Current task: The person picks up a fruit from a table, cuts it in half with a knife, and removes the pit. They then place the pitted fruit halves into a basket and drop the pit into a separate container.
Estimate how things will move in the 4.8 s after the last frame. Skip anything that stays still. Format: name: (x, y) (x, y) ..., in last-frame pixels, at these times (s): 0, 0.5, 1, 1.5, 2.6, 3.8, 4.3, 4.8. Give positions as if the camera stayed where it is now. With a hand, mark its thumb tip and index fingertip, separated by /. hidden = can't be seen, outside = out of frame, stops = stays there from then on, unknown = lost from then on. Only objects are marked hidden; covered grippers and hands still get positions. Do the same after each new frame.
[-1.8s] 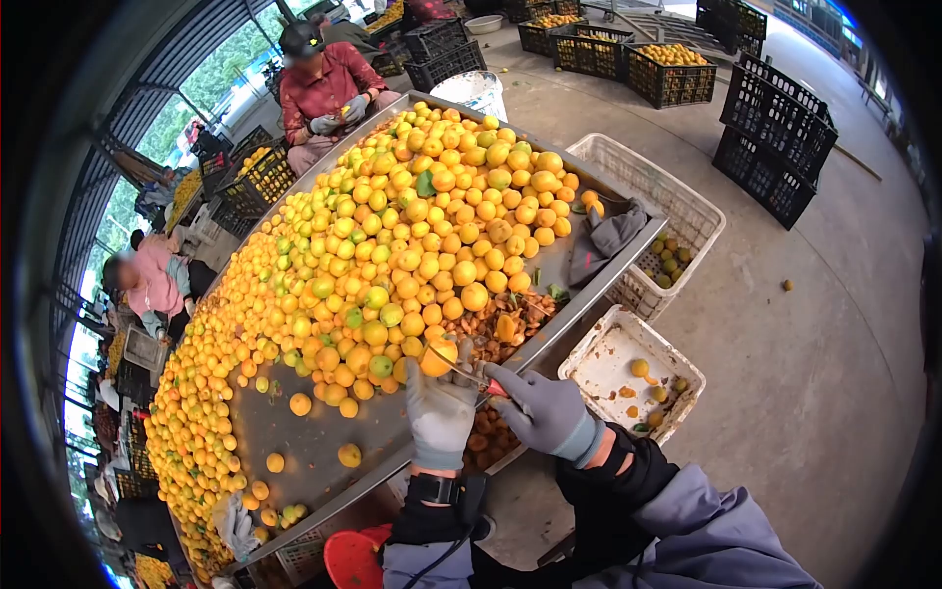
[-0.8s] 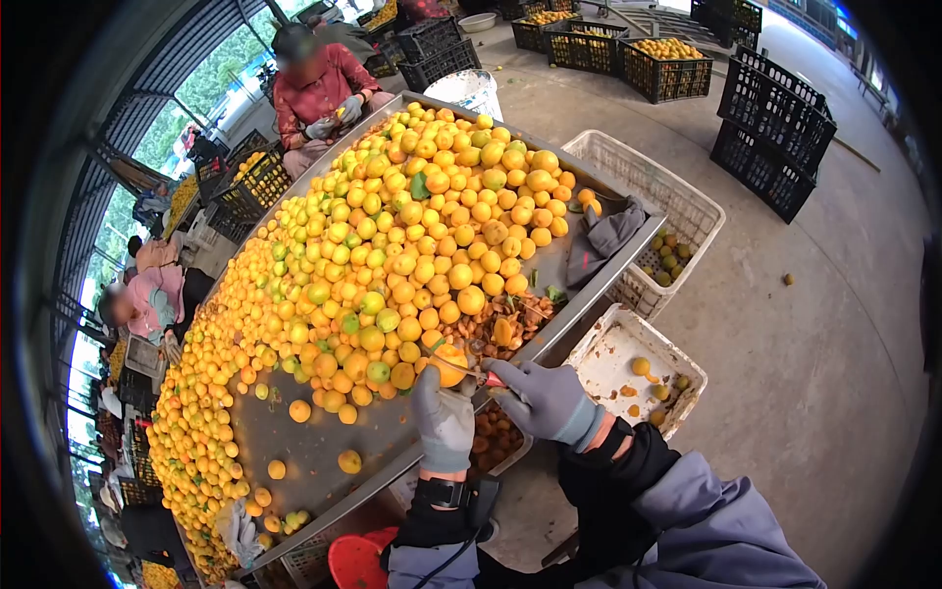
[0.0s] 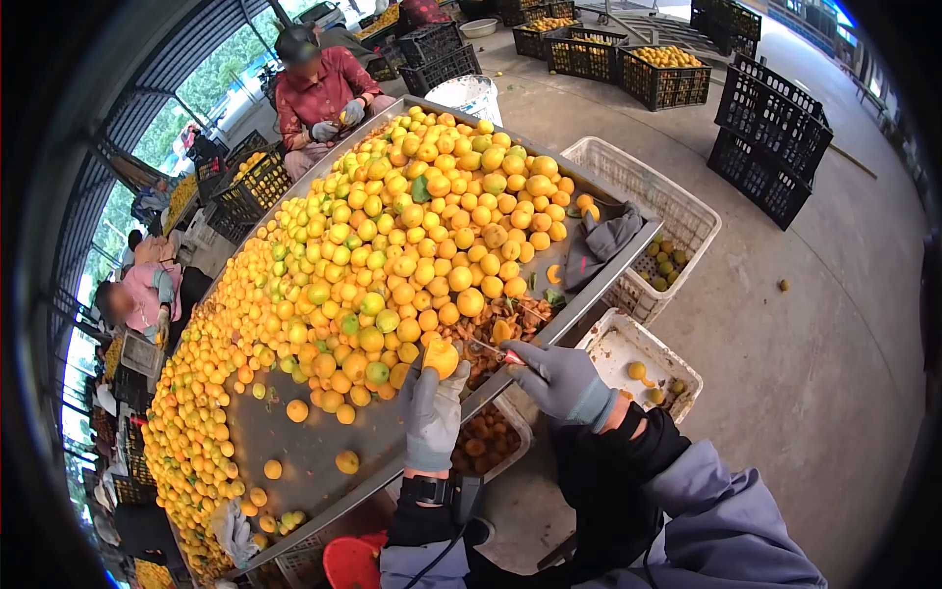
red-handled curved knife: (500, 352) (496, 367) (503, 365) (506, 370) (509, 368) (556, 277) (587, 317) (546, 334)
yellow peach: (440, 358) (455, 361) (452, 350) (454, 351) (468, 366) (455, 371) (420, 399) (402, 423)
left hand: (424, 371)/(433, 344) (438, 373)/(448, 349) (454, 369)/(433, 328) (458, 369)/(438, 330) (473, 381)/(455, 350) (456, 387)/(442, 358) (413, 417)/(406, 384) (395, 439)/(394, 410)
right hand: (516, 370)/(512, 344) (512, 387)/(501, 358) (521, 385)/(511, 349) (528, 391)/(511, 356) (528, 387)/(512, 350) (563, 297)/(557, 298) (588, 307)/(578, 340) (555, 340)/(564, 375)

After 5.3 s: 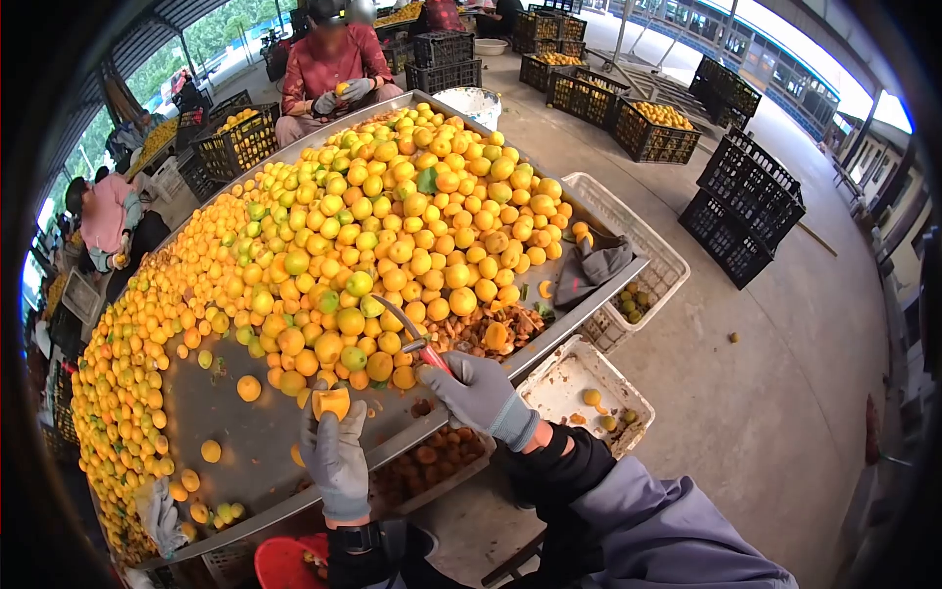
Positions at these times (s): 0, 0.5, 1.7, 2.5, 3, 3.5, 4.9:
red-handled curved knife: (418, 343) (549, 251) (400, 347) (378, 342) (371, 351) (384, 365) (364, 387)
yellow peach: (331, 403) (327, 408) (362, 386) (360, 385) (368, 399) (344, 393) (353, 398)
left hand: (325, 419)/(320, 386) (318, 422)/(316, 390) (379, 406)/(341, 365) (338, 394)/(352, 386) (372, 413)/(352, 367) (332, 405)/(343, 369) (347, 412)/(351, 377)
right hand: (423, 372)/(437, 390) (545, 267)/(543, 286) (381, 402)/(392, 387) (373, 381)/(390, 385) (381, 385)/(379, 376) (396, 381)/(384, 358) (385, 410)/(355, 371)

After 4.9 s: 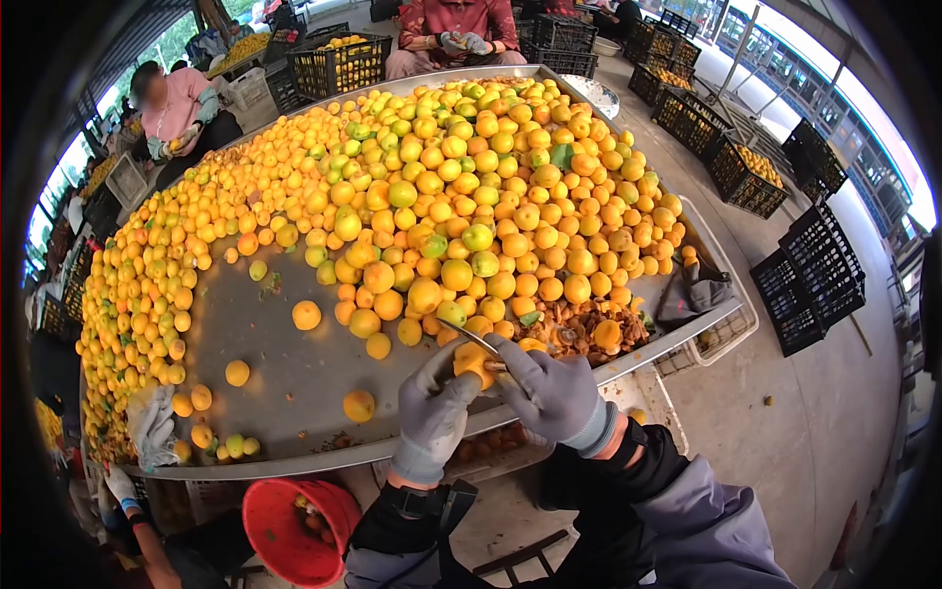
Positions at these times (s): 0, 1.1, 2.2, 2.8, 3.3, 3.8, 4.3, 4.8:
red-handled curved knife: (495, 355) (495, 343) (494, 342) (500, 385) (485, 385) stops
yellow peach: (474, 364) (464, 355) (444, 355) (434, 361) (443, 363) (445, 365) stops
left hand: (470, 380)/(470, 339) (484, 377)/(451, 328) (458, 377)/(429, 322) (412, 378)/(437, 329) (423, 379)/(443, 330) (426, 384)/(443, 332) (430, 374)/(445, 326) (428, 367)/(459, 338)
right hand: (507, 386)/(493, 335) (497, 366)/(504, 361) (501, 355)/(496, 375) (510, 409)/(502, 379) (498, 415)/(495, 382) (493, 421)/(491, 380) (483, 418)/(489, 373) (497, 425)/(488, 398)

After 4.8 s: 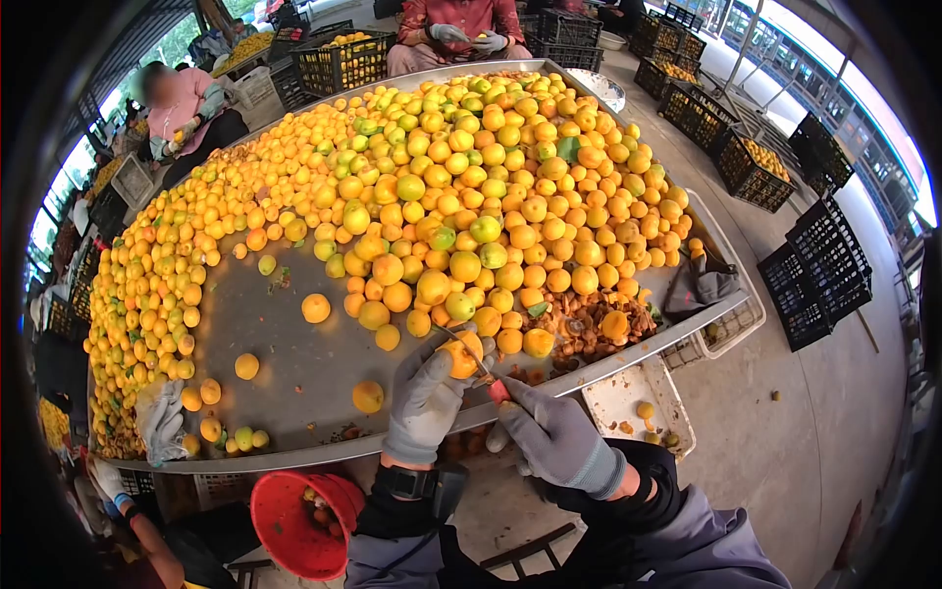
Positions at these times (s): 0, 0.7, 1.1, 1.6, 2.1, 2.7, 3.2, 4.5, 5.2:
red-handled curved knife: (490, 378) (489, 376) (485, 383) (486, 379) (481, 366) (476, 369) (511, 387) (483, 339) (503, 341)
yellow peach: (461, 353) (461, 352) (460, 348) (461, 349) (461, 339) (458, 342) (418, 335) (472, 376) (481, 383)
left hand: (437, 355)/(468, 326) (451, 358)/(469, 326) (437, 348)/(469, 332) (439, 344)/(464, 331) (427, 332)/(468, 327) (424, 336)/(468, 330) (383, 331)/(428, 320) (468, 389)/(468, 358) (462, 391)/(466, 360)
right hand: (505, 412)/(497, 387) (503, 404)/(490, 382) (496, 419)/(491, 390) (498, 410)/(493, 385) (489, 394)/(485, 373) (479, 397)/(476, 378) (507, 423)/(513, 396) (470, 411)/(465, 359) (486, 406)/(479, 373)

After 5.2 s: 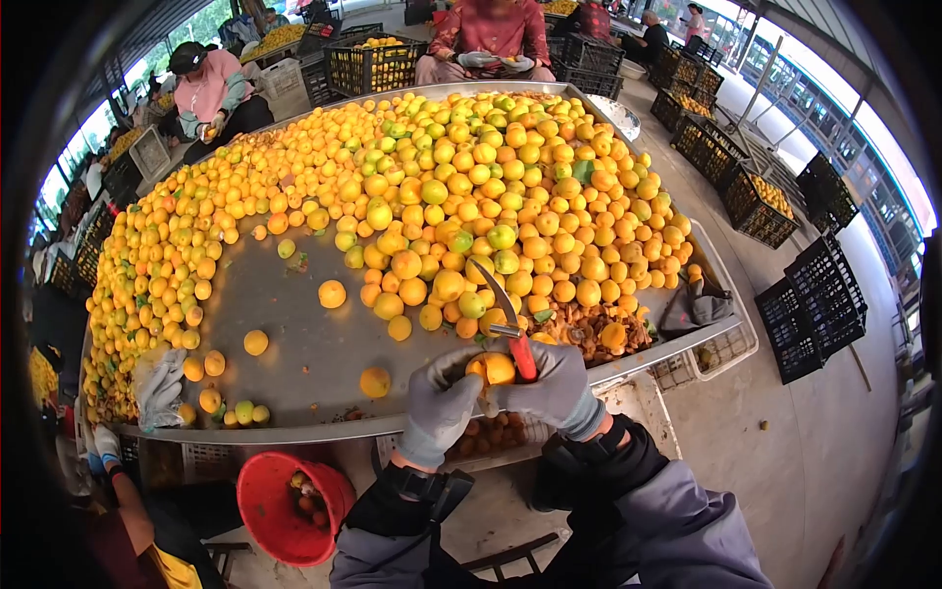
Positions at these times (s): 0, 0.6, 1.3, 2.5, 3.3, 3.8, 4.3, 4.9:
red-handled curved knife: (515, 331) (577, 346) (536, 377) (520, 340) (509, 356) (514, 387) (493, 407) (451, 432)
yellow peach: (492, 370) (552, 402) (514, 417) (416, 378) (427, 399) (413, 396) (416, 394) (417, 384)
left hand: (473, 376)/(478, 349) (444, 454)/(487, 411) (474, 459)/(472, 432) (421, 398)/(403, 352) (436, 417)/(427, 364) (379, 389)/(416, 364) (395, 390)/(411, 370) (409, 391)/(420, 367)
right hand: (495, 389)/(491, 360) (562, 407)/(550, 404) (533, 416)/(518, 410) (512, 363)/(484, 352) (497, 373)/(473, 335) (474, 401)/(465, 387) (450, 419)/(445, 393) (432, 437)/(428, 408)

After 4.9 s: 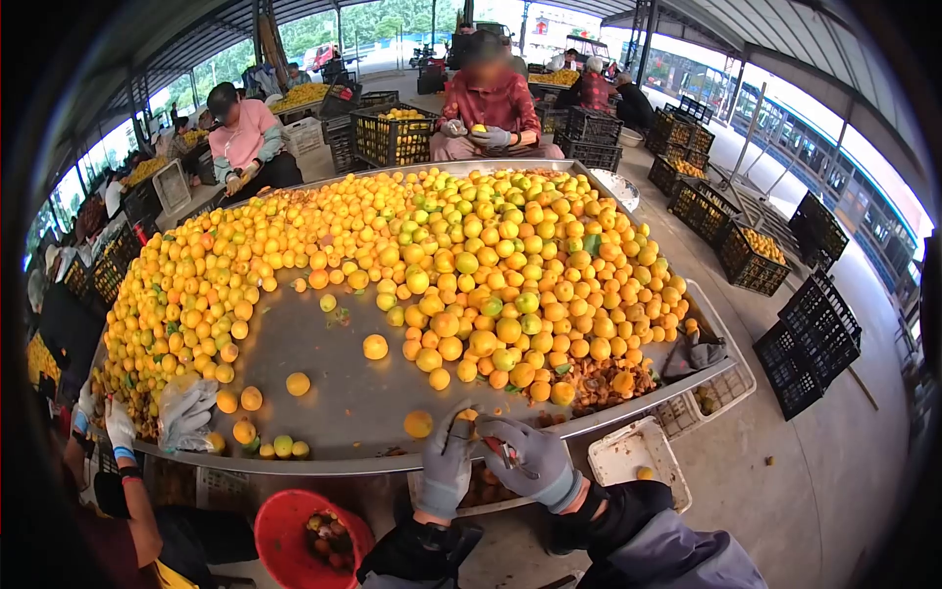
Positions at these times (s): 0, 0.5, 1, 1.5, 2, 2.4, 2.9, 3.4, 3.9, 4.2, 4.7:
red-handled curved knife: (503, 449) (538, 417) (536, 423) (521, 424) (542, 406) (543, 402) (531, 423) (510, 433) (522, 414) stops
yellow peach: (467, 418) (460, 420) (462, 422) (461, 428) (461, 432) (463, 430) (451, 416) (448, 419) (441, 415) (457, 415) (463, 428)
left hand: (461, 423)/(468, 405) (439, 419)/(448, 411) (439, 414)/(454, 404) (440, 416)/(457, 412) (432, 412)/(466, 408) (437, 414)/(468, 405) (427, 412)/(441, 408) (428, 417)/(445, 402) (418, 416)/(443, 394) (436, 409)/(457, 398) (444, 411)/(479, 417)
right hand: (486, 455)/(486, 430) (503, 427)/(501, 421) (502, 430)/(497, 411) (493, 435)/(487, 417) (514, 418)/(507, 405) (520, 407)/(507, 403) (498, 433)/(498, 421) (481, 438)/(478, 420) (495, 411)/(492, 428) (501, 409)/(496, 411) (502, 424)/(495, 413)

